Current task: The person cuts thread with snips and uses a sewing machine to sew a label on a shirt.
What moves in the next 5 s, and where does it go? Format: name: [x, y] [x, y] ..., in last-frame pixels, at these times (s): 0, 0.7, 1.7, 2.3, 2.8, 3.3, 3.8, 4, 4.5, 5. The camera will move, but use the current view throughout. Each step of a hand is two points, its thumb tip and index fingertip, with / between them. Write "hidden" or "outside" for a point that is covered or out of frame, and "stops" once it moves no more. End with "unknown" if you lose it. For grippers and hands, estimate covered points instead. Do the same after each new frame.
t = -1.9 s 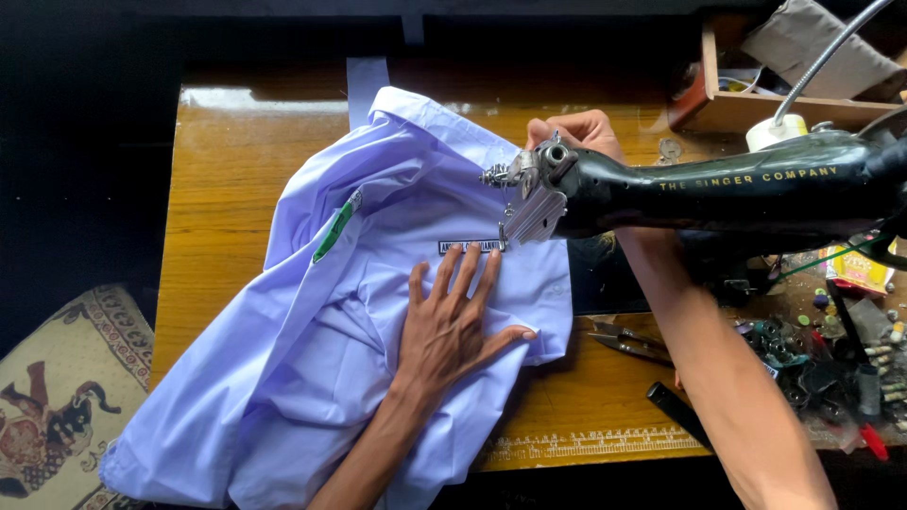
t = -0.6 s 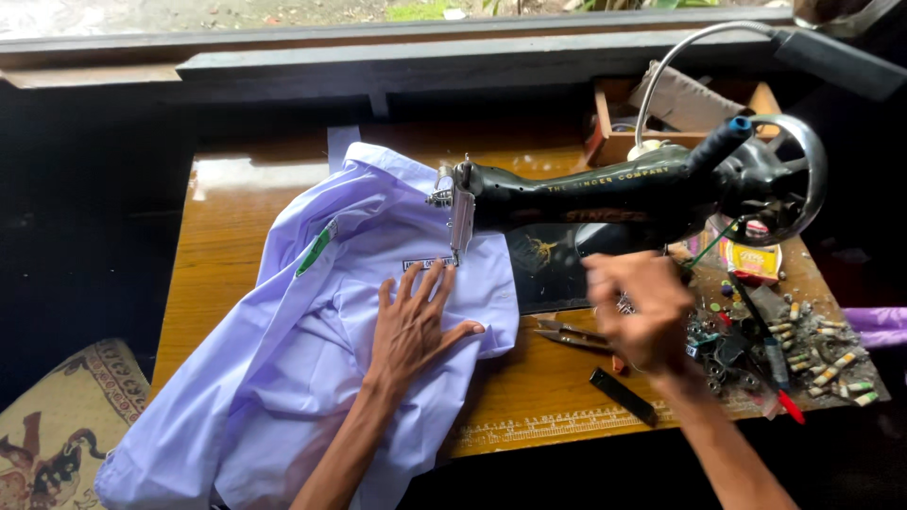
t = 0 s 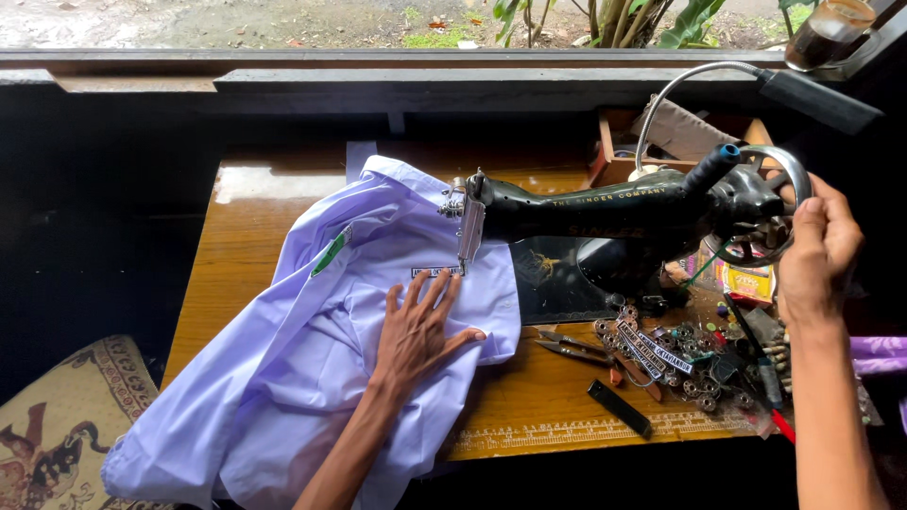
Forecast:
lavender shirt: [340, 333] [366, 304] [363, 313] [361, 317] [365, 318] [366, 308] [363, 319] [361, 317] [363, 314] [363, 309]
left hand: [484, 333]/[458, 276] [485, 333]/[465, 277] [484, 332]/[460, 277] [454, 310]/[457, 277] [422, 299]/[454, 282] [427, 305]/[454, 289] [429, 293]/[459, 280] [428, 290]/[460, 279] [423, 297]/[448, 289] [423, 296]/[448, 287]
right hand: [810, 199]/[797, 172] [807, 221]/[808, 194] [767, 255]/[762, 231] [484, 281]/[488, 280] [516, 260]/[514, 268] [691, 266]/[679, 270] [807, 212]/[771, 195] [754, 277]/[768, 232] [524, 311]/[518, 303] [665, 272]/[644, 272]

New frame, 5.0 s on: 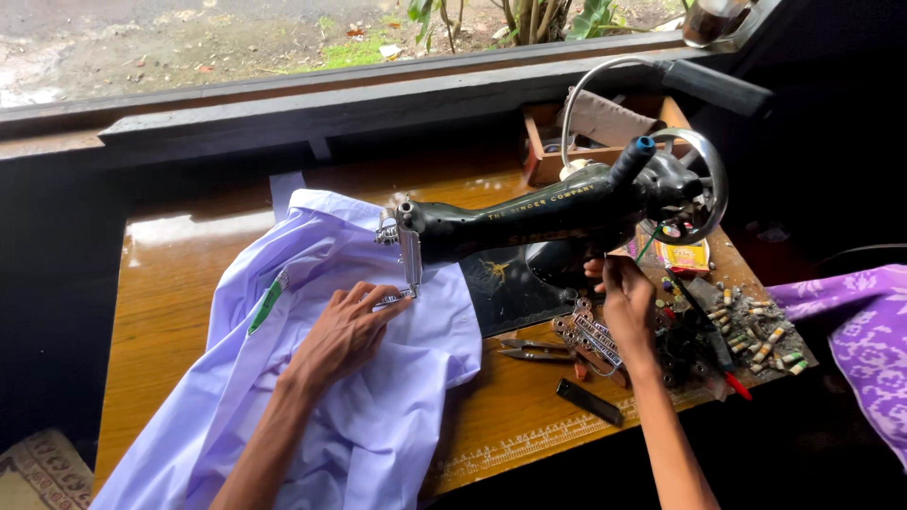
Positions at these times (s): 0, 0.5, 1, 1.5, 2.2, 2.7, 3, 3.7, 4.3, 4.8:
lavender shirt: [315, 354] [327, 338] [323, 349] [314, 359] stops
right hand: [609, 260]/[590, 263] [606, 260]/[586, 268] [643, 252]/[615, 264] [721, 193]/[693, 181] [441, 329]/[432, 311] [443, 328]/[433, 311] [444, 321]/[434, 307] [447, 314]/[437, 308] stops

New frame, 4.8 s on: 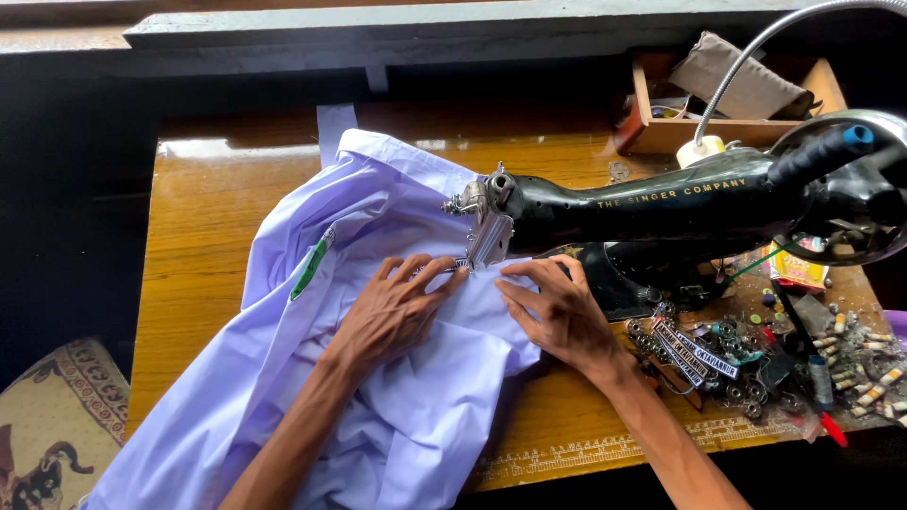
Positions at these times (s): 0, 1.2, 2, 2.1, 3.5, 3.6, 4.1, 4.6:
lavender shirt: [354, 326] [353, 325] [359, 324] [356, 321] [384, 305] [387, 307] [384, 312] [382, 319]
left hand: [433, 302]/[457, 284] [430, 302]/[455, 282] [431, 308]/[458, 282] [430, 310]/[459, 285] [422, 290]/[455, 263] [421, 290]/[458, 260] [418, 292]/[456, 256] [326, 239]/[315, 220]
right hand: [510, 296]/[497, 286] [512, 297]/[496, 285] [583, 293]/[579, 287] [631, 283]/[621, 274] [546, 199]/[526, 190] [529, 163]/[506, 157] [524, 189]/[502, 164] [569, 358]/[569, 342]

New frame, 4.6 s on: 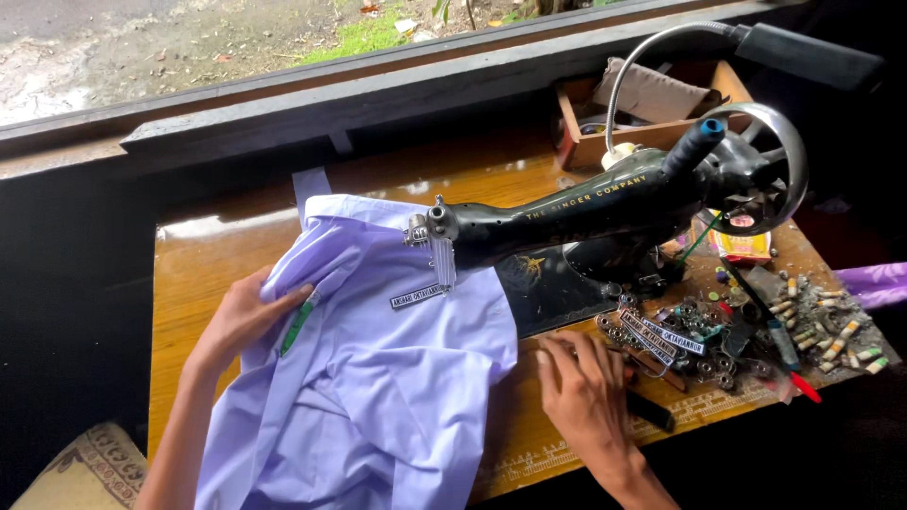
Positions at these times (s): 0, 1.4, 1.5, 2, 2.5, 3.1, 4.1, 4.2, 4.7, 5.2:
lavender shirt: [368, 351] [445, 382] [443, 379] [473, 380] [461, 379] [461, 379] [461, 385] stops
black and white name label: [418, 296] [429, 316] [427, 314] [443, 309] [441, 314] stops
left hand: [306, 286]/[298, 271] [327, 420]/[292, 351] [312, 398]/[292, 386] [392, 467]/[343, 419] [439, 388]/[435, 340] [444, 387]/[427, 349] [447, 394]/[443, 355] [449, 396]/[444, 354] [448, 395]/[440, 356] [441, 392]/[436, 359]
right hand: [544, 359]/[543, 345] [481, 275]/[524, 275] [485, 300]/[527, 269] [524, 287]/[531, 269] [505, 344]/[476, 350] [498, 363]/[505, 361] [495, 348]/[479, 337] [496, 350]/[481, 336] [501, 351]/[483, 337] [473, 352]/[464, 343]

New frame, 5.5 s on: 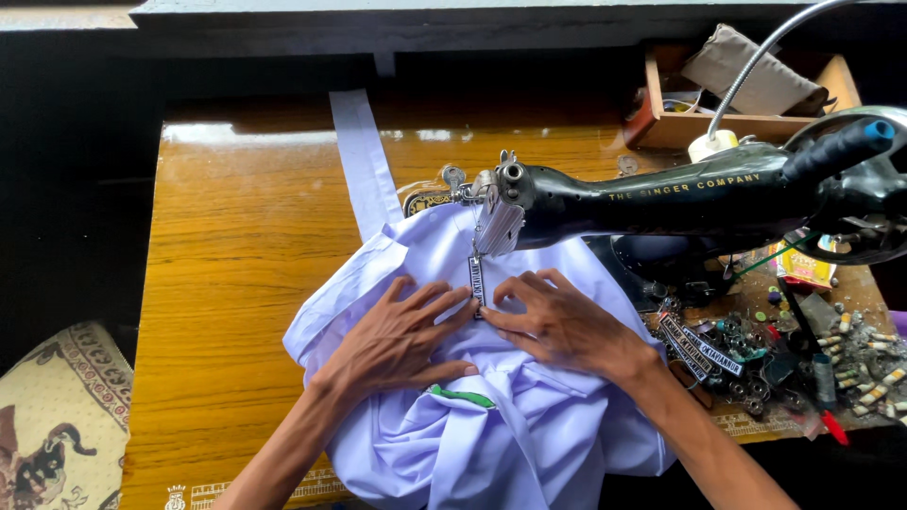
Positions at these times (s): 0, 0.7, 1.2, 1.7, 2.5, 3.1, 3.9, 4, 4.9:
left hand: [473, 367]/[471, 309] [472, 377]/[473, 324] [472, 375]/[474, 323] [471, 375]/[475, 325] [468, 372]/[477, 327] [466, 371]/[478, 326] stops
right hand: [502, 326]/[494, 317] [473, 173]/[467, 196] [531, 129]/[488, 159] [490, 188]/[495, 210] [505, 332]/[500, 328] [504, 332]/[499, 326] [514, 340]/[505, 335] stops

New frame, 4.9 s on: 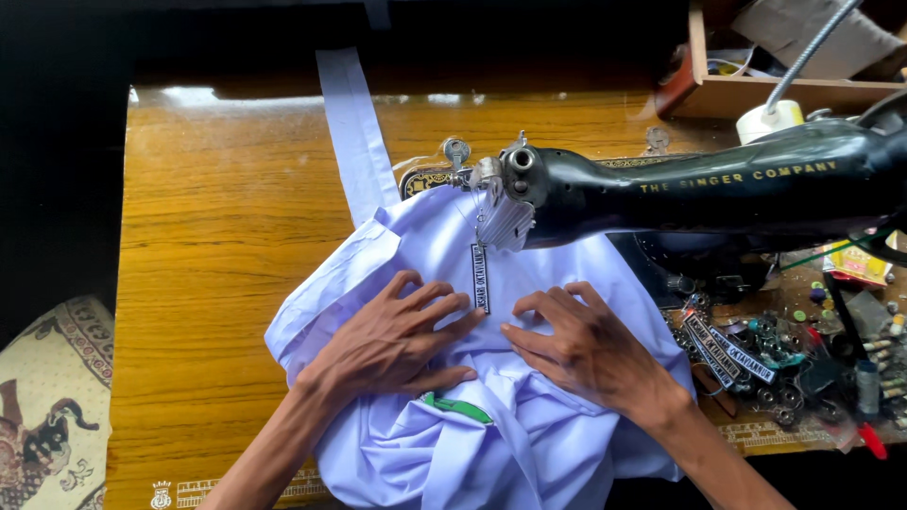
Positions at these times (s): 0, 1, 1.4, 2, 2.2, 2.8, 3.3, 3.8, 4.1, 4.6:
lavender shirt: [479, 361] [475, 359] [478, 363] [488, 373] stops
black and white name label: [480, 279] [480, 275] [482, 280] [494, 286] [496, 289] [496, 289] [494, 290] [495, 291] [494, 287] [490, 283]
chrome sewing machine handwheel: [890, 173] [890, 173] [890, 173] [890, 173] [890, 173] outside outside outside outside outside
left hand: [475, 369]/[476, 321] [471, 368]/[483, 314] [467, 370]/[480, 322] [474, 372]/[497, 330] [468, 376]/[493, 334] [472, 375]/[497, 331] [473, 377]/[496, 331] [474, 376]/[496, 332] [472, 372]/[495, 327] [462, 373]/[490, 327]
right hand: [518, 341]/[510, 336] [517, 341]/[505, 329] [519, 339]/[511, 334] [644, 350]/[632, 328] [905, 308]/[878, 282] outside outside [906, 276]/outside [871, 308]/[847, 312] [720, 251]/[707, 247]

